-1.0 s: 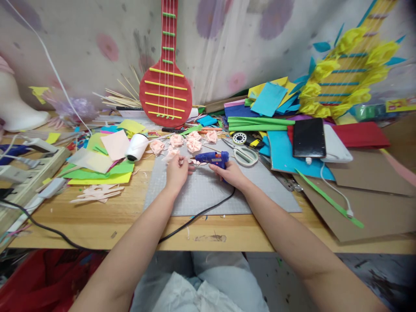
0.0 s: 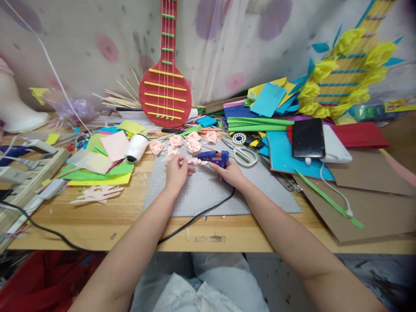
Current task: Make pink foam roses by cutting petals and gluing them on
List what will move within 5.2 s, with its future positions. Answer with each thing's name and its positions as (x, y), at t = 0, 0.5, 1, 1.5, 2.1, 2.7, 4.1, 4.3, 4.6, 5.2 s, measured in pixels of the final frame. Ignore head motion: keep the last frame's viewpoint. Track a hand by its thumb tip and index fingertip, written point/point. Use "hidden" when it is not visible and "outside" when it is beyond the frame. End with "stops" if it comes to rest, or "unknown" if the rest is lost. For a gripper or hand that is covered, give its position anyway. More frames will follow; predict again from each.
blue hot glue gun: (216, 158) (229, 150) (228, 151) (222, 154) stops
pink foam rose: (172, 154) (172, 154) (172, 154) hidden hidden (173, 156) (184, 163) stops
pink foam petal: (190, 159) (190, 159) (191, 159) (181, 154) (184, 154) (193, 155) (189, 157) (189, 156) hidden hidden
left hand: (187, 159)/(186, 160) (190, 158)/(187, 160) (191, 158)/(189, 158) (186, 161)/(183, 151) (185, 156)/(180, 151) (178, 156)/(173, 150) (184, 157)/(184, 155) (183, 158)/(184, 154) (182, 160)/(184, 155) (186, 161)/(184, 155)
right hand: (209, 163)/(214, 171) (222, 153)/(225, 158) (221, 159)/(228, 156) (203, 165)/(203, 149) (190, 161)/(183, 150) (194, 158)/(200, 151) (188, 159)/(194, 150) (189, 158)/(195, 148) (190, 158)/(195, 149) (190, 160)/(193, 152)

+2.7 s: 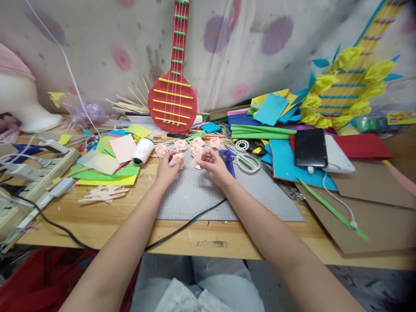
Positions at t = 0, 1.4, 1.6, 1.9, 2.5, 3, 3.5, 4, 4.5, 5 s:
pink foam rose: (177, 159) (188, 167) (189, 167) (188, 167) (187, 169) (187, 167) (183, 166) (180, 165) (180, 161) (177, 158)
left hand: (182, 160)/(178, 154) (188, 160)/(188, 159) (188, 161)/(188, 158) (187, 163)/(188, 159) (190, 164)/(189, 159) (190, 168)/(189, 159) (187, 164)/(186, 158) (175, 152)/(185, 155) (155, 152)/(159, 164) (158, 154)/(161, 161)
right hand: (198, 162)/(204, 156) (192, 163)/(198, 154) (193, 162)/(199, 153) (194, 162)/(199, 153) (194, 164)/(197, 156) (189, 164)/(195, 154) (189, 167)/(193, 154) (185, 165)/(191, 152) (182, 161)/(180, 148) (192, 150)/(189, 146)

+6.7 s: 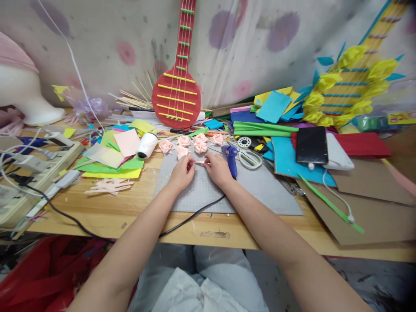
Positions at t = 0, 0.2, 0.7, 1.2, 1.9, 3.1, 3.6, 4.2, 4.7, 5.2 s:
blue hot glue gun: (231, 156) (231, 156) (231, 156) (231, 156) (231, 156) (234, 147) (217, 159) stops
pink foam petal: (199, 161) (198, 161) (198, 161) (197, 163) (199, 161) (189, 160) (193, 161) stops
left hand: (194, 167)/(195, 163) (194, 168)/(197, 159) (195, 164)/(192, 154) (198, 168)/(192, 159) (192, 165)/(193, 163) (191, 163)/(186, 154) stops
right hand: (205, 163)/(203, 159) (205, 163)/(202, 159) (204, 163)/(202, 158) (204, 163)/(201, 158) (206, 162)/(202, 160) (224, 151)/(223, 151) (209, 165)/(210, 165) stops

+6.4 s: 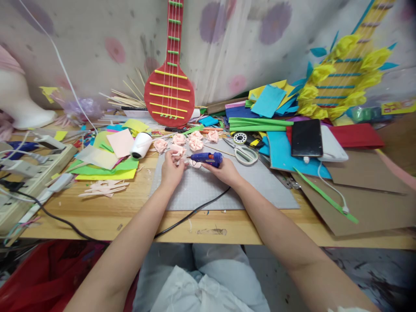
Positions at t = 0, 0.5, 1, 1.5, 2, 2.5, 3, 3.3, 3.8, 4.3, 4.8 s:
blue hot glue gun: (209, 159) (220, 150) (226, 148) stops
pink foam rose: (177, 151) (177, 151) (177, 151) (177, 151) (178, 152) (178, 153) (182, 156) (185, 160) (186, 162) (186, 162) (184, 158)
pink foam petal: (188, 161) (185, 159) (182, 157) (171, 148) (176, 149) (194, 145) (192, 152) (193, 154) hidden hidden hidden
left hand: (184, 160)/(178, 153) (184, 160)/(178, 153) (183, 159)/(176, 153) (179, 151)/(172, 143) (185, 151)/(183, 149) (179, 152)/(173, 149) (186, 157)/(180, 149) (182, 152)/(187, 153) (183, 149)/(190, 155) (194, 162)/(189, 156) (192, 160)/(187, 153)
right hand: (202, 165)/(205, 164) (213, 154)/(215, 157) (220, 153)/(225, 154) (204, 156)/(204, 143) (185, 155)/(176, 149) (190, 148)/(197, 142) (193, 150)/(197, 143) (190, 155)/(193, 148) (188, 159)/(192, 150) stops

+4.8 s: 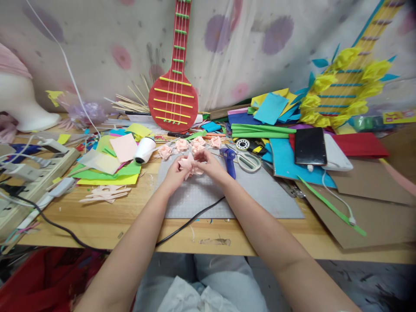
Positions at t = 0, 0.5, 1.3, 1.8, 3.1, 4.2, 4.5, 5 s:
pink foam rose: (188, 165) (188, 164) (198, 172) (202, 172) (178, 155) stops
left hand: (195, 166)/(190, 159) (192, 163)/(188, 158) (192, 162)/(188, 157) (200, 176)/(200, 161) (181, 162)/(183, 168) (191, 168)/(188, 160) (189, 168)/(186, 160) (191, 173)/(194, 159)
right hand: (191, 163)/(196, 156) (190, 164)/(194, 157) (200, 157)/(202, 157) (203, 157)/(206, 155) (201, 166)/(200, 166) (199, 167)/(198, 162) (202, 165)/(200, 160) (204, 163)/(201, 159)

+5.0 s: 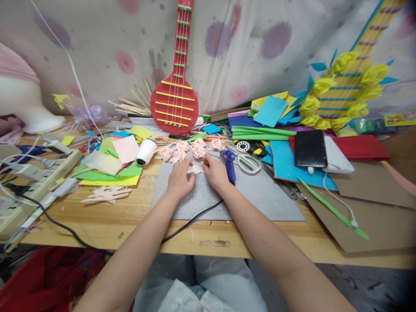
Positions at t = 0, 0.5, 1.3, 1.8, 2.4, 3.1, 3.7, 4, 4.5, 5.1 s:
blue hot glue gun: (229, 160) (229, 160) (229, 160) (229, 161) (219, 160) (213, 166) (211, 166) (211, 166) (216, 164) (231, 156)
pink foam petal: (196, 168) (198, 168) (189, 170) (187, 167) (190, 167) (190, 169) (190, 169) (191, 168) (188, 165) (179, 162)
left hand: (191, 174)/(194, 160) (193, 176)/(198, 163) (188, 163)/(187, 159) (184, 162)/(183, 160) (186, 166)/(187, 165) (187, 164)/(187, 165) (189, 165)/(188, 166) (189, 166)/(189, 167) (189, 165)/(188, 166) (185, 161)/(181, 163)
right hand: (205, 165)/(201, 161) (205, 162)/(201, 156) (194, 173)/(184, 160) (225, 156)/(239, 146) (213, 166)/(213, 167) (206, 172)/(207, 171) (205, 172)/(205, 171) (205, 171)/(206, 172) (208, 169)/(211, 174) (225, 160)/(230, 158)

